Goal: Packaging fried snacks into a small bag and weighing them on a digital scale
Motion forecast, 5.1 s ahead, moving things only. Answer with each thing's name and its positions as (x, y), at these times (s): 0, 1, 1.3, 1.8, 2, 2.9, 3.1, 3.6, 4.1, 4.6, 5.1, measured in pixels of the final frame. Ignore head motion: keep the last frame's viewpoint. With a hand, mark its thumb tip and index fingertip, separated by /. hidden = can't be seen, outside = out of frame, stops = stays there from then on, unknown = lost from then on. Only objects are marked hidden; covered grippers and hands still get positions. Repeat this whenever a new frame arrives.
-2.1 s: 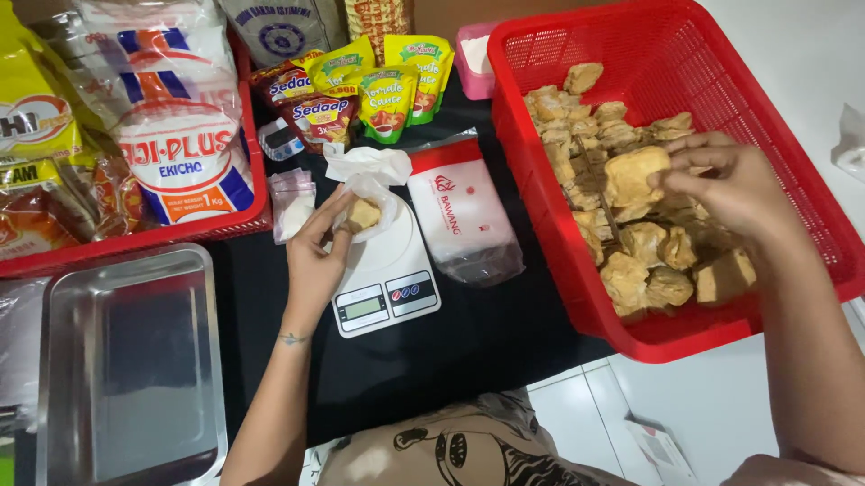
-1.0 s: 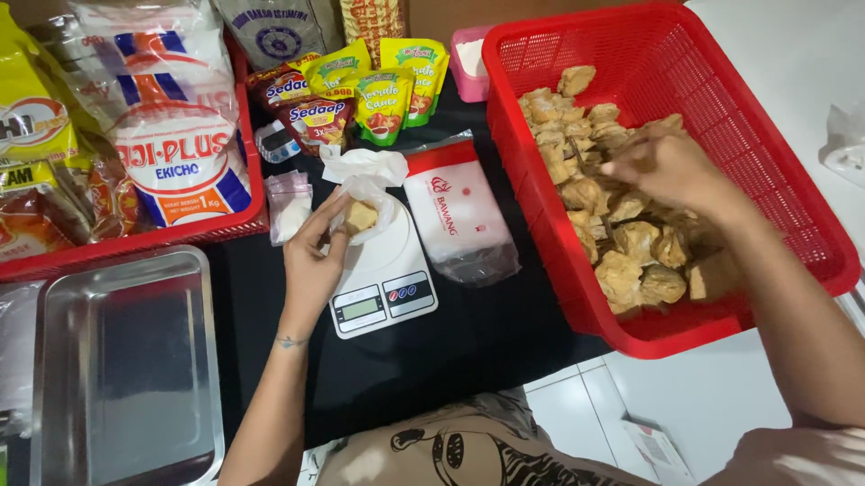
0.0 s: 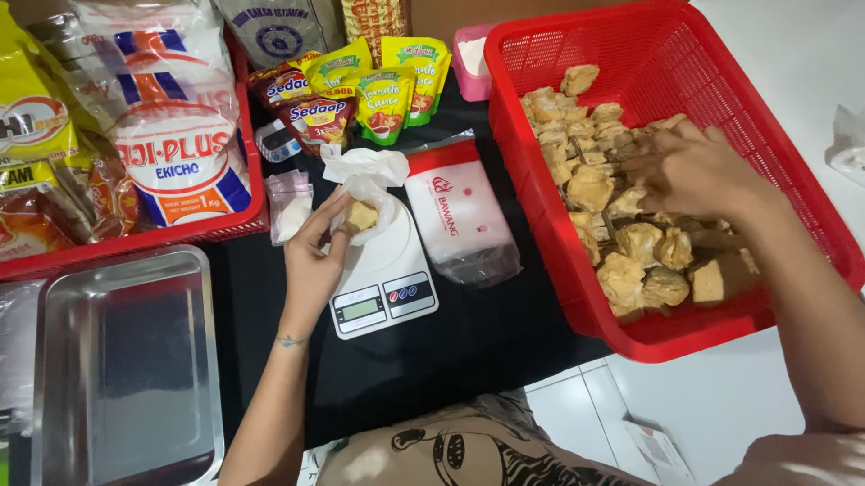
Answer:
squarish fried snack piece: hidden (623, 157) (621, 148) (543, 188) (501, 222) (372, 198) (366, 204) (360, 213) (365, 209) stops
right hand: (642, 214)/(634, 180) (647, 161)/(655, 161) (646, 152)/(669, 165) (568, 203)/(589, 208) (520, 232)/(519, 244) (387, 204)/(393, 196) (383, 206)/(390, 193) (371, 215)/(381, 193) (370, 211)/(388, 191) (377, 211)/(388, 198) (390, 206)/(379, 183)

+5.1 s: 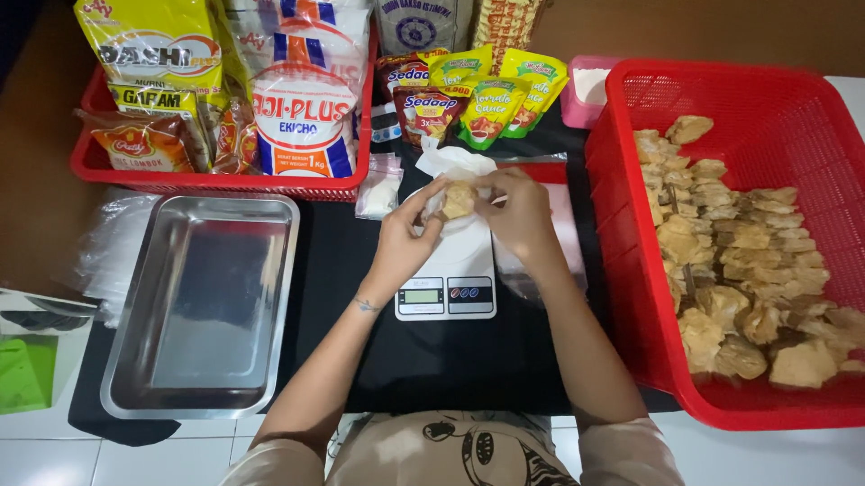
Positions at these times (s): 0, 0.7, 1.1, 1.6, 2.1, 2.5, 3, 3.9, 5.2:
small translucent plastic bag: (456, 208) (458, 208) (458, 205) (465, 205) (466, 202) (467, 202) (470, 201) (472, 203) (466, 206)
squarish fried snack piece: (458, 200) (458, 200) (460, 196) (468, 199) (470, 197) (474, 199) (475, 198) (478, 199) (470, 200)
flat fried snack piece: hidden hidden hidden hidden hidden hidden outside (822, 300) (709, 178)
right hand: (479, 204)/(475, 180) (473, 194)/(478, 181) (483, 186)/(479, 175) (496, 195)/(498, 181) (586, 255)/(589, 241) (773, 293)/(751, 278) (857, 348)/(839, 307) (850, 319)/(854, 304) (727, 194)/(738, 193)

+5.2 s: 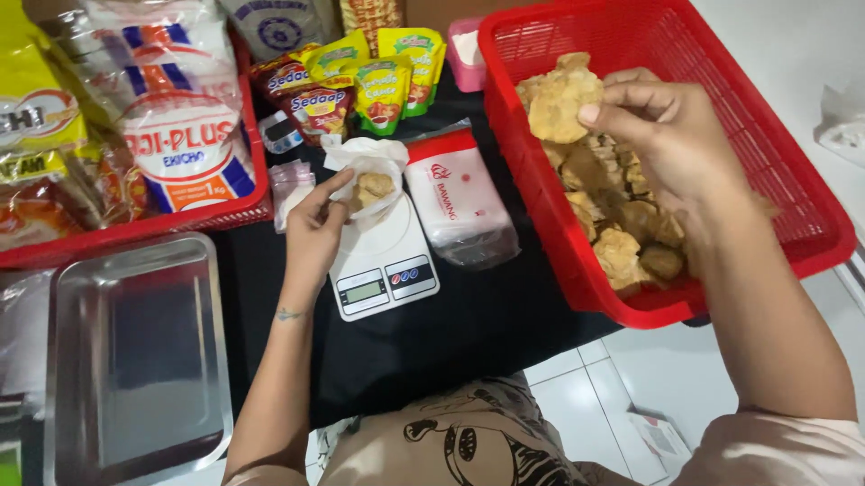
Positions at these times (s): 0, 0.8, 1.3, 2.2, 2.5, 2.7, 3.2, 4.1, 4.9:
flat fried snack piece: (564, 104) (383, 146) (367, 176) (365, 199) (366, 201) (368, 195) (367, 190) (367, 188) (378, 186)
left hand: (339, 206)/(350, 174) (339, 211)/(345, 169) (344, 207)/(323, 147) (340, 209)/(325, 162) (342, 200)/(342, 181) (339, 196)/(338, 176) (338, 201)/(330, 177) (334, 203)/(350, 175) (338, 195)/(353, 169)
right hand: (582, 115)/(590, 111) (400, 156)/(401, 146) (386, 173)/(382, 161) (382, 205)/(375, 198) (383, 190)/(367, 185) (387, 186)/(361, 182) (394, 180)/(361, 173) (400, 169)/(379, 174) (707, 90)/(707, 62)

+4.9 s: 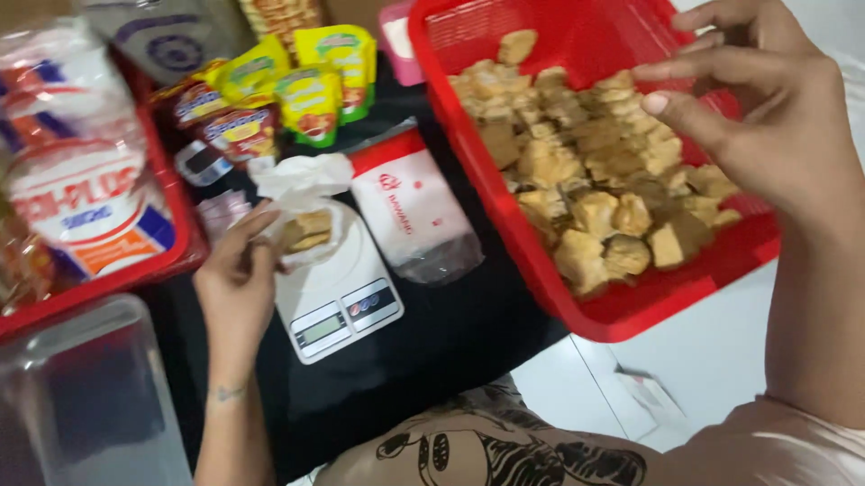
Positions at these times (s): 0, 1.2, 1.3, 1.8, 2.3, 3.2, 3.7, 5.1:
pale fried snack piece: (631, 216) (627, 203) (629, 202) (639, 197) (623, 172) (537, 136) (294, 115) (279, 206)
left hand: (263, 245)/(276, 213) (254, 241)/(264, 212) (254, 241)/(265, 211) (254, 243)/(265, 213) (254, 247)/(268, 216) (252, 251)/(268, 219) (251, 247)/(261, 213) (261, 251)/(258, 211)
right hand: (651, 91)/(648, 60) (604, 226)/(649, 210) (608, 226)/(632, 206) (631, 199)/(661, 189) (651, 172)/(656, 167) (567, 136)/(564, 123) (332, 86)/(322, 72) (295, 192)/(292, 184)

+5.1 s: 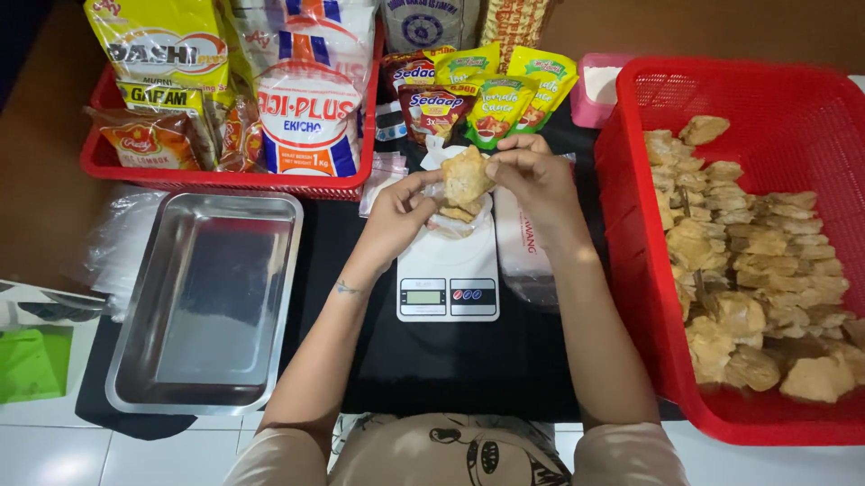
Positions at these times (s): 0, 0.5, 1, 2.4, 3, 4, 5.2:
small translucent plastic bag: (456, 217) (454, 214) (455, 212) (451, 211) (455, 207) (460, 204) (471, 204)
pale fried snack piece: (465, 177) (455, 190) (454, 198) (450, 200) (458, 201) (462, 198) (470, 200)
left hand: (428, 207)/(440, 175) (431, 208)/(442, 175) (434, 213)/(452, 175) (428, 211)/(451, 177) (424, 202)/(426, 190) (436, 203)/(425, 177) (434, 211)/(463, 180)
right hand: (486, 172)/(486, 164) (471, 184)/(476, 176) (469, 200)/(469, 189) (467, 201)/(447, 190) (483, 186)/(490, 160) (487, 192)/(499, 159) (515, 203)/(515, 180)

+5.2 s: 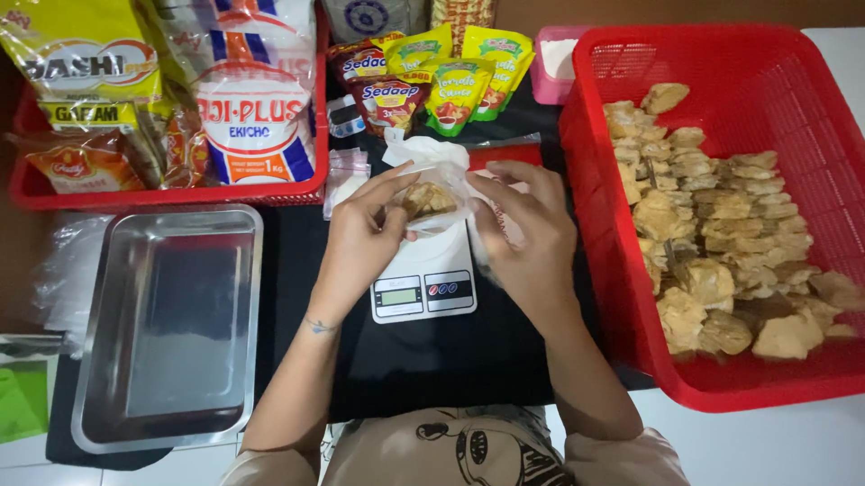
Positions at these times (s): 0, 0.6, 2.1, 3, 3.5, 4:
rounded fried snack piece: (664, 97) (664, 97) (686, 95) (681, 90) (578, 108) (441, 175)
left hand: (393, 212)/(420, 177) (395, 202)/(421, 170) (398, 194)/(425, 164) (395, 201)/(421, 161) (400, 204)/(419, 160) (404, 210)/(418, 160)
right hand: (474, 199)/(470, 176) (690, 295)/(712, 283) (673, 117)/(692, 106) (690, 97)/(706, 82) (597, 112)/(602, 81) (465, 175)/(462, 154)

